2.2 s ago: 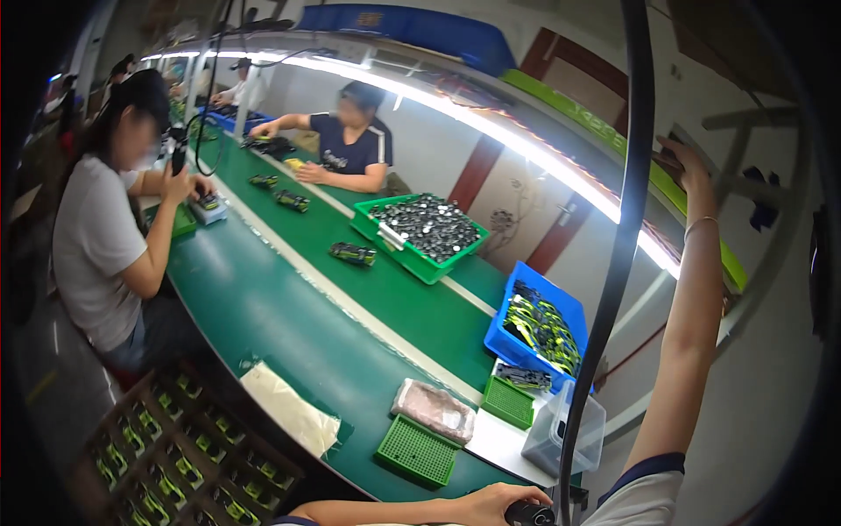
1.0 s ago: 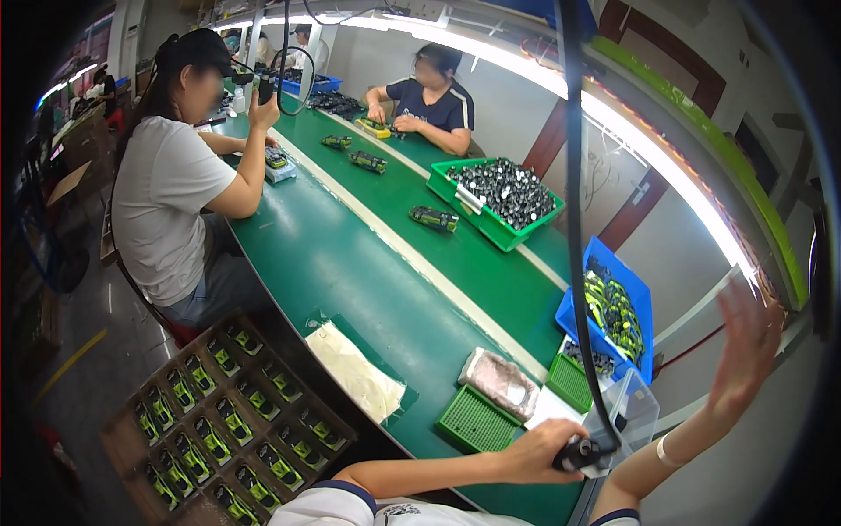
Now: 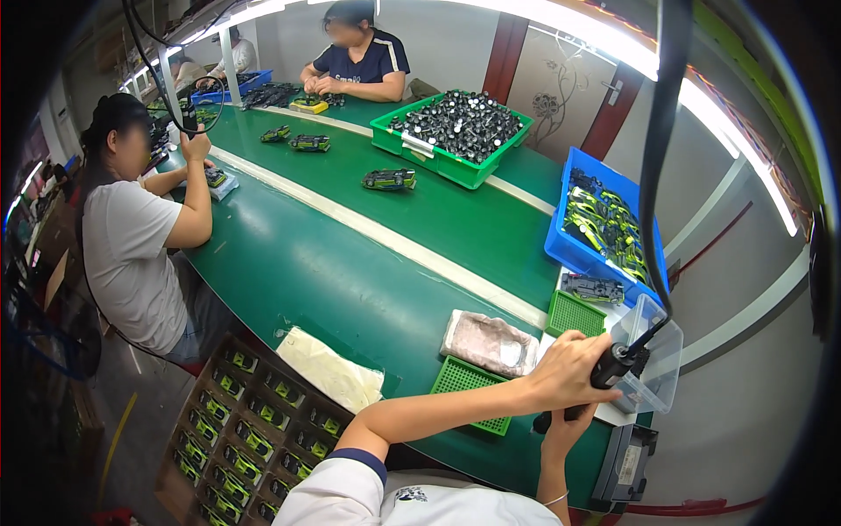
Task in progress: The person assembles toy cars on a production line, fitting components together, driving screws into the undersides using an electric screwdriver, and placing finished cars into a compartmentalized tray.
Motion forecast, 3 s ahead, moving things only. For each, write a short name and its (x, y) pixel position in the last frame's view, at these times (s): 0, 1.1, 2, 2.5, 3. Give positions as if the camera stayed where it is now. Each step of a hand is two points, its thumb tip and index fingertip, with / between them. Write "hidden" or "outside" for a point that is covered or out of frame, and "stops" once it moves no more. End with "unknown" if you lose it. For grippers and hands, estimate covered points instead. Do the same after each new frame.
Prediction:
black electric screwdriver: (599, 379) (701, 331) (682, 319) (670, 326) (659, 332)
green and black toy car body: (389, 180) (395, 187) (504, 337) (506, 342) (499, 339)
dark gray toy car chassis plate: (389, 176) (396, 184) (505, 335) (506, 340) (498, 336)
left hand: (616, 393)/(601, 357) (384, 201)/(385, 182) (481, 355)/(488, 335) (484, 357)/(489, 337) (473, 354)/(483, 315)
right hand: (556, 395)/(587, 378) (730, 360)/(725, 305) (736, 335)/(730, 280) (728, 388)/(724, 300) (725, 389)/(714, 314)

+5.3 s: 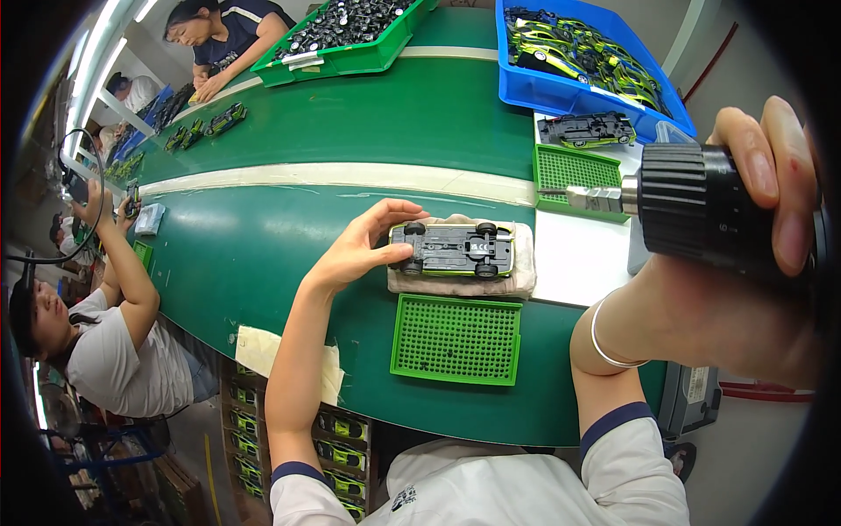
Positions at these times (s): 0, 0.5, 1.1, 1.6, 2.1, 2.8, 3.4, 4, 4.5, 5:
left hand: (415, 255)/(420, 213) (395, 275)/(399, 222) (394, 274)/(401, 224) (394, 271)/(397, 225) (393, 272)/(393, 225) (399, 273)/(399, 227) (400, 274)/(398, 231) (397, 273)/(406, 224) (399, 270)/(403, 221) (406, 248)/(410, 219)

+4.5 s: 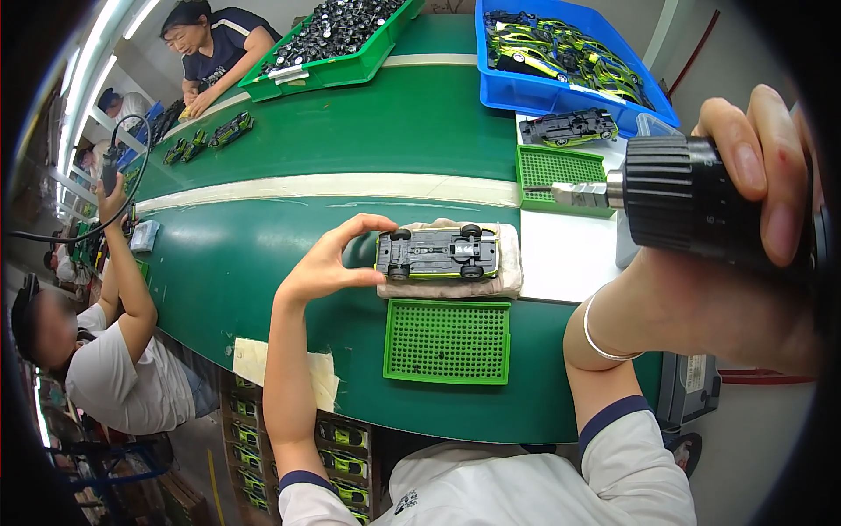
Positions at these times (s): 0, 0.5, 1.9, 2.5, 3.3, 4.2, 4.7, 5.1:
black electric screwdriver: (723, 204) (733, 200) (756, 201) (649, 441) (551, 524) (525, 494) stops
dark gray toy car chassis plate: (438, 251) (437, 250) (435, 253) (442, 247) (440, 247) (440, 248) (434, 233) (326, 129)
left hand: (388, 276)/(390, 228) (394, 255)/(398, 225) (395, 239)/(396, 204) (397, 273)/(397, 227) (397, 274)/(397, 227) (392, 272)/(388, 230) (381, 262)/(373, 215) (301, 206)/(310, 176)

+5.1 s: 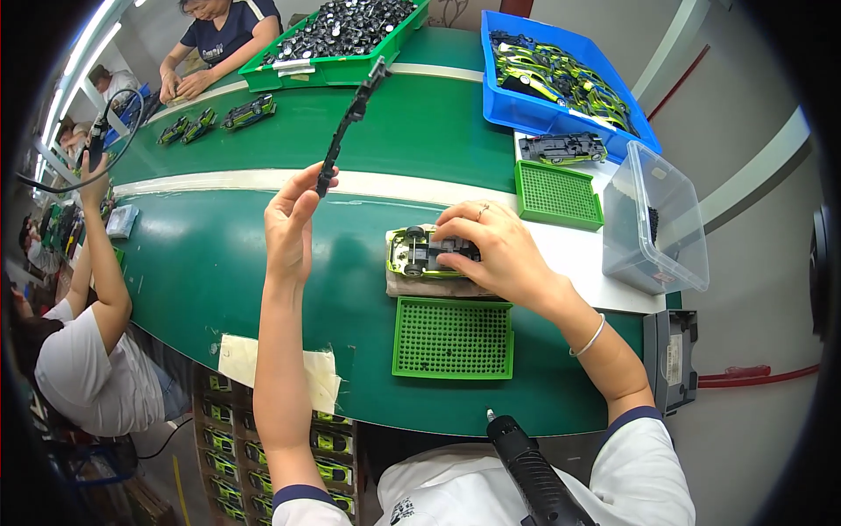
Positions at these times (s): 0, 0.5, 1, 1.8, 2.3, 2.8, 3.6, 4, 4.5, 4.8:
green and black toy car body: (440, 252) (442, 254) (443, 254) (439, 259) (444, 255) (441, 256) (450, 245) (460, 238) (459, 240) (449, 244)
dark gray toy car chassis plate: (350, 121) (358, 215) (378, 204) (378, 204) (378, 204) (378, 204) hidden hidden hidden hidden
metal axle with two black wheels: (414, 251) (411, 251) (411, 251) (407, 256) (425, 241) (425, 242) (427, 236) (443, 235) (446, 231) (422, 246)
left hand: (319, 194)/(324, 167) (336, 240)/(312, 202) (410, 254)/(406, 216) (408, 264)/(405, 241) (404, 267)/(398, 244) (404, 262)/(400, 243) (414, 248)/(408, 231) (432, 234)/(429, 205) (436, 239)/(421, 191) (421, 244)/(417, 224)
right hand: (448, 264)/(445, 240) (452, 253)/(452, 221) (467, 259)/(453, 226) (464, 263)/(448, 235) (468, 259)/(449, 232) (465, 259)/(448, 235) (470, 243)/(460, 221) (473, 263)/(464, 213) (469, 263)/(460, 217) (469, 258)/(462, 210)

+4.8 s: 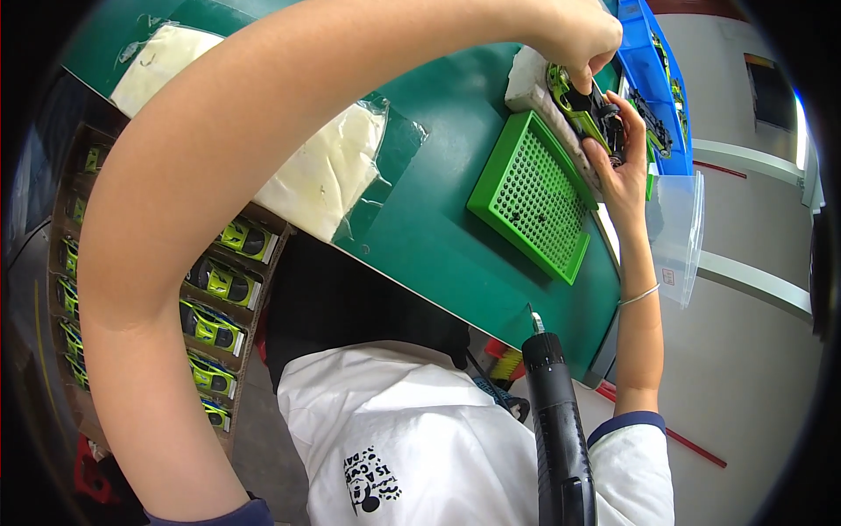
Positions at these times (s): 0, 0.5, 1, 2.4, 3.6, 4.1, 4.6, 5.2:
green and black toy car body: (586, 112) (586, 114) (586, 112) (585, 109) (583, 112) (582, 106) (576, 102) (573, 102)
left hand: (577, 88)/(577, 67) (569, 90)/(573, 66) (573, 87)/(572, 67) (567, 86)/(571, 62) (570, 94)/(572, 65) (563, 92)/(572, 50) (563, 86)/(571, 50) (581, 118)/(566, 56)
right hand: (581, 139)/(610, 96) (582, 139)/(610, 98) (587, 138)/(614, 94) (588, 138)/(591, 96) (582, 134)/(587, 94) (582, 133)/(585, 95) (577, 129)/(578, 92) (557, 140)/(614, 93)

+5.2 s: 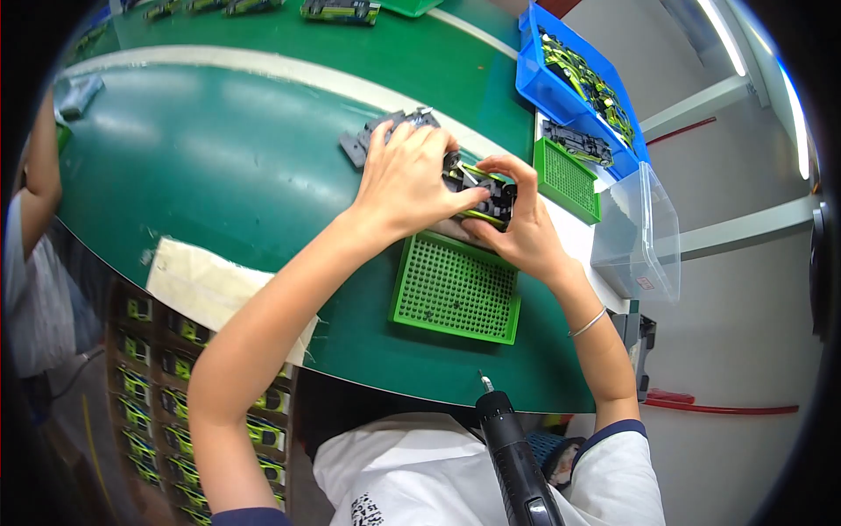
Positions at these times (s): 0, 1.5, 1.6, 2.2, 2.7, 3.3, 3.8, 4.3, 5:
dark gray toy car chassis plate: (388, 133) (393, 118) (412, 107) (514, 182) (488, 184) (486, 185) (481, 190) stops
left hand: (475, 198)/(446, 147) (375, 143)/(361, 106) (385, 141)/(374, 93) (436, 208)/(444, 106) (408, 203)/(418, 150) (404, 201)/(420, 155) (408, 204)/(425, 154) unknown
right hand: (466, 226)/(494, 160) (516, 195)/(523, 157) (521, 194)/(531, 154) (531, 210)/(543, 154) (518, 208)/(527, 156) (514, 213)/(524, 163) (516, 229)/(522, 179) (519, 229)/(524, 182) (516, 232)/(521, 190)

